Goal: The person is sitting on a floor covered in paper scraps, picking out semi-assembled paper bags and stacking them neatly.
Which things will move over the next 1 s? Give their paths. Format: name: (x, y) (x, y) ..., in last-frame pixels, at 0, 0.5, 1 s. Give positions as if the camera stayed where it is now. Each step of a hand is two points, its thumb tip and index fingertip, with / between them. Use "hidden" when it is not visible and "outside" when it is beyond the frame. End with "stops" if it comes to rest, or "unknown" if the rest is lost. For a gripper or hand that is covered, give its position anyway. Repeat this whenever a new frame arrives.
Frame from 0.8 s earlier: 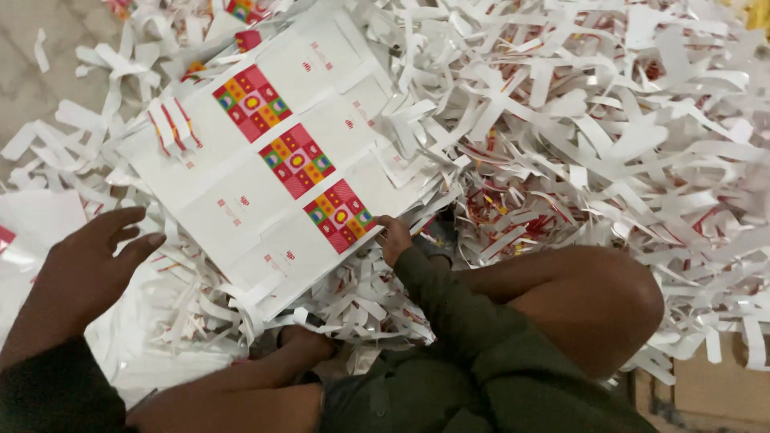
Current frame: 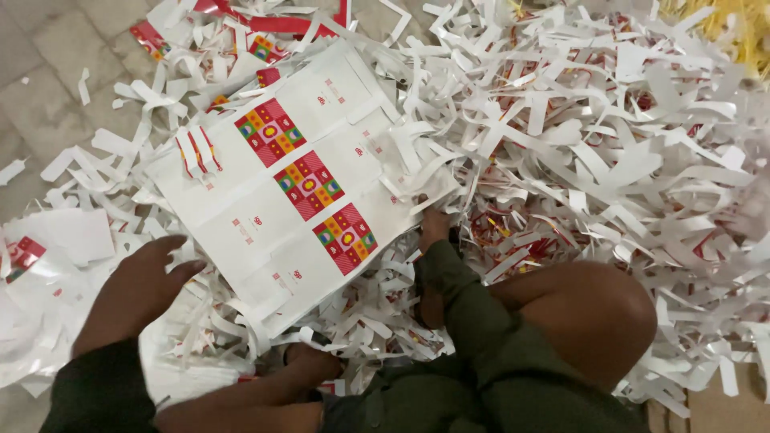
left hand: (207, 261)/(187, 237) (384, 246)/(362, 215) (384, 241)/(380, 233)
right hand: (421, 197)/(426, 195) (395, 202)/(399, 198) (394, 213)/(403, 209)

